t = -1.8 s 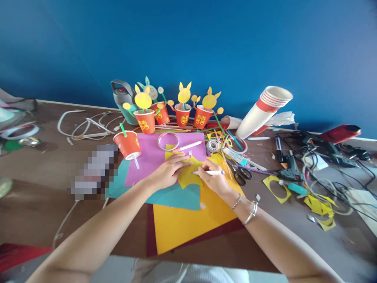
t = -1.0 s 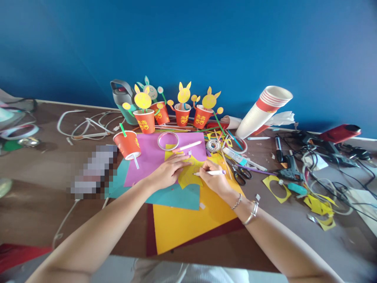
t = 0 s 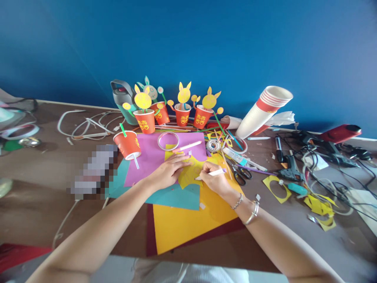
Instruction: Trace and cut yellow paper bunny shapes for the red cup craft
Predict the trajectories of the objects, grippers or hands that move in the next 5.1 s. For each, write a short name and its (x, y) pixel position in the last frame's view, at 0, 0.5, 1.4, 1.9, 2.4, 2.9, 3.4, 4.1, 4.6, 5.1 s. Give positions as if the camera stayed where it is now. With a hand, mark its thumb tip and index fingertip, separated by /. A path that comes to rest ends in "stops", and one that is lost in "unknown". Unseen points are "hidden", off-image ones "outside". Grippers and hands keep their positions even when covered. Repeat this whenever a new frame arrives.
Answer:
white marker pen: (213, 174) (213, 174) (219, 170) (232, 158) (213, 160) (208, 168) (208, 164) (222, 160) (215, 161) (215, 161)
yellow paper scrap with traced outlines: (189, 175) (189, 175) (189, 175) (193, 172) (192, 174) (184, 186) (184, 185) (184, 185) (182, 186) (186, 179)
left hand: (181, 168)/(193, 164) (182, 167)/(193, 165) (171, 154)/(176, 146) (182, 164)/(188, 161) (184, 164)/(189, 160) (191, 172)/(194, 161) (187, 164)/(191, 162) (187, 166)/(189, 163) (186, 184)/(188, 169) (186, 169)/(186, 169)
right hand: (201, 172)/(209, 175) (201, 174)/(208, 177) (209, 161)/(213, 170) (228, 150)/(220, 151) (210, 158)/(207, 152) (203, 168)/(196, 164) (214, 158)/(208, 163) (214, 158)/(209, 157) (243, 169)/(236, 166) (246, 171)/(235, 167)

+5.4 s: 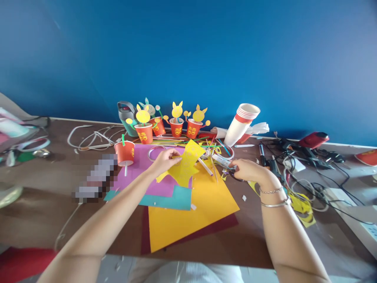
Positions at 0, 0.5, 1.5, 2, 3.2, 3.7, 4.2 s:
black-handled scissors: (230, 170) (216, 166) (201, 165) (198, 165) (202, 151) (201, 152) (194, 161)
yellow paper scrap with traced outlines: (183, 167) (184, 167) (185, 167) (186, 169) (179, 185) stops
right hand: (238, 175)/(229, 171) (219, 175)/(210, 170) (204, 176)/(202, 173) (202, 176)/(201, 174) (200, 162)/(204, 157) (199, 162)/(202, 159) (193, 170)/(194, 169)

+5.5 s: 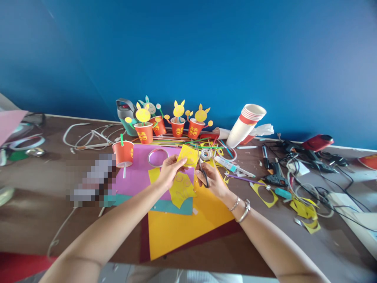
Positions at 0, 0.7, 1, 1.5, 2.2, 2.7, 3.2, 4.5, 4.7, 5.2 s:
black-handled scissors: (202, 169) (201, 169) (201, 170) (201, 170) (201, 171) (201, 170) (210, 162) (202, 172) stops
small yellow paper cutout: (188, 156) (188, 156) (187, 155) (186, 156) (185, 155) (184, 155) (195, 173) (188, 160) stops
left hand: (189, 159)/(184, 162) (188, 159)/(183, 162) (187, 158)/(182, 162) (186, 157)/(181, 161) (185, 156)/(180, 159) (184, 155)/(178, 158) (195, 172)/(191, 170) (191, 162)/(192, 161) stops
right hand: (195, 172)/(197, 173) (194, 172)/(198, 174) (194, 172)/(197, 174) (194, 173)/(198, 175) (194, 174)/(198, 176) (194, 175)/(198, 176) (202, 166)/(206, 162) (194, 175)/(196, 174) stops

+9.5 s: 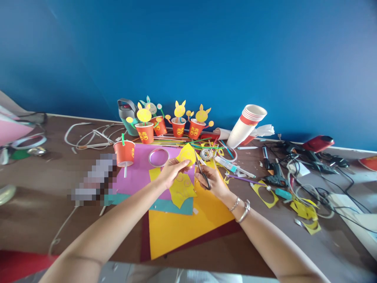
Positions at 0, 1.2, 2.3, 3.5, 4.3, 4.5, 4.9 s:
right hand: (194, 175)/(197, 176) (194, 175)/(198, 176) (194, 176)/(195, 175) (193, 177)/(197, 168) stops

